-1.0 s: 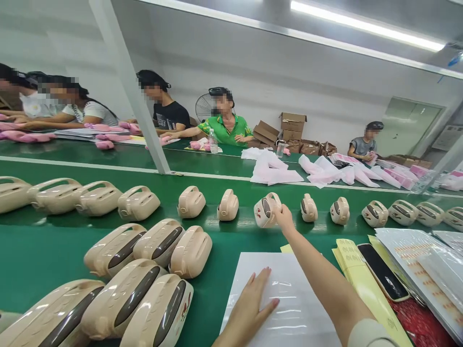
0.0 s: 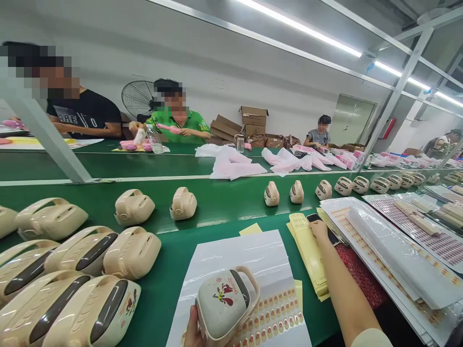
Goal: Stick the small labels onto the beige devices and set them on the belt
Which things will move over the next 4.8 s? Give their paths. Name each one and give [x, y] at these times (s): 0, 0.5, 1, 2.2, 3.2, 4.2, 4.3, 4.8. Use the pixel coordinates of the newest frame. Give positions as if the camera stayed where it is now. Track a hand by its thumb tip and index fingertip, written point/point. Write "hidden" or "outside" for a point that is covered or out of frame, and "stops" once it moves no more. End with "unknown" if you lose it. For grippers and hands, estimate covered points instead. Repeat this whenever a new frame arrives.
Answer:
beige device with handle and cartoon print: [224, 303] [229, 305] [230, 298] [228, 293] [192, 329] [218, 332] stops
left hand: [196, 306]/[216, 286] [206, 307]/[211, 286] [214, 281]/[221, 275] [205, 284]/[215, 274] outside/[185, 299] [194, 341]/[206, 312] [195, 341]/[206, 312] [194, 344]/[209, 315]

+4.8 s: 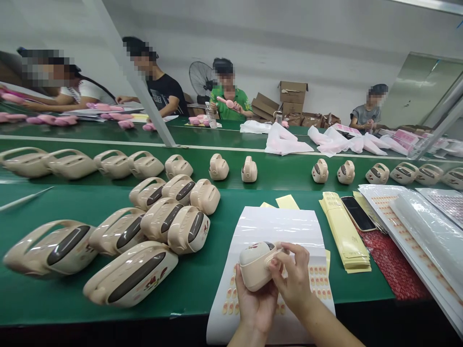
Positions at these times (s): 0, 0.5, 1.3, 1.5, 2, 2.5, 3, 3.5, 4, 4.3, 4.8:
beige device with handle and cartoon print: [258, 265] [264, 269] [277, 292] [278, 293] [279, 295] [278, 294] [279, 295] [280, 297] [281, 291] [284, 279] [280, 271]
small orange oval label: hidden [275, 267] hidden hidden hidden hidden hidden hidden hidden [289, 274] [294, 265]
left hand: [243, 266]/[254, 251] [246, 267]/[256, 254] [277, 317]/[268, 273] [277, 318]/[269, 276] [278, 320]/[270, 278] [279, 322]/[268, 274] [280, 319]/[270, 276] [281, 316]/[272, 282] [284, 317]/[271, 276] [286, 301]/[273, 270] [275, 279]/[283, 261]
right hand: [274, 263]/[273, 258] [294, 270]/[290, 258] [286, 273]/[291, 280] [282, 280]/[286, 285] [284, 283]/[289, 289] [286, 288]/[281, 281] [284, 297]/[282, 273] [290, 278]/[285, 273] [290, 258]/[285, 246] [300, 239]/[294, 233] [292, 267]/[297, 263]

